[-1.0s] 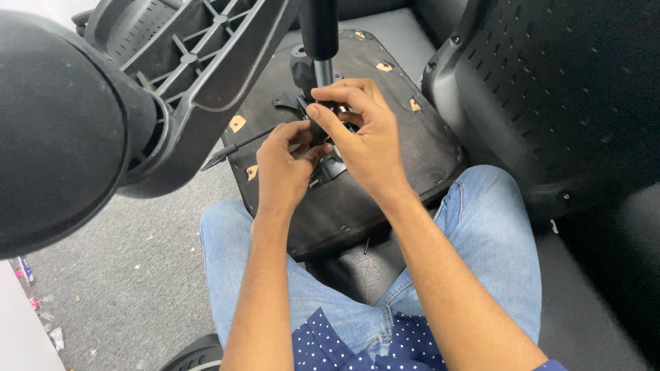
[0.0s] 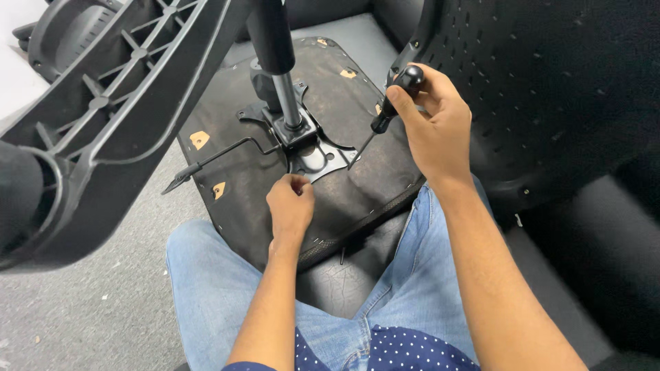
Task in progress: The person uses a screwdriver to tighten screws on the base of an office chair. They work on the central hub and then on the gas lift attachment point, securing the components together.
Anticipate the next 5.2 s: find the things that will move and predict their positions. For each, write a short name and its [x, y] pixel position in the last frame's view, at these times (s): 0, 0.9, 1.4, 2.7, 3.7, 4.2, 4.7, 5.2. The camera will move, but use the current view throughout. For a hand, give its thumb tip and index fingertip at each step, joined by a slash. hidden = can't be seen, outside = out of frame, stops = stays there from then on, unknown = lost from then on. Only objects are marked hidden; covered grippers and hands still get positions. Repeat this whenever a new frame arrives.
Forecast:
black-handled screwdriver: [387, 113] [373, 101] [372, 101] [372, 105] [370, 106] [365, 101] [362, 105] [374, 111]
left hand: [303, 183]/[305, 179] [373, 117]/[376, 106] [375, 117]/[374, 100] [378, 122]/[372, 117] [371, 119]/[370, 115] [368, 117]/[364, 116] [378, 116]/[361, 109] [386, 131]/[378, 110]
right hand: [391, 90]/[404, 68] [379, 82]/[386, 50] [377, 79]/[379, 45] [375, 84]/[371, 66] [360, 77]/[375, 64] [367, 79]/[370, 59] [355, 79]/[357, 59] [368, 89]/[372, 75]

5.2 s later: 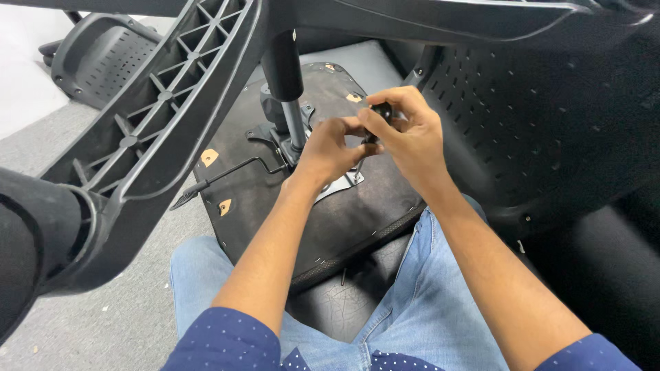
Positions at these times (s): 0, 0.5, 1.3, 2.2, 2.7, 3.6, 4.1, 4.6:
left hand: [383, 153]/[376, 132] [375, 143]/[370, 129] [381, 144]/[368, 125] [380, 143]/[368, 115] [376, 138]/[369, 109] [376, 142]/[371, 115] [380, 133]/[379, 107] [381, 134]/[378, 103]
right hand: [366, 114]/[370, 100] [367, 109]/[368, 94] [361, 109]/[360, 89] [369, 104]/[365, 92] [372, 102]/[365, 88] [375, 102]/[375, 86] stops

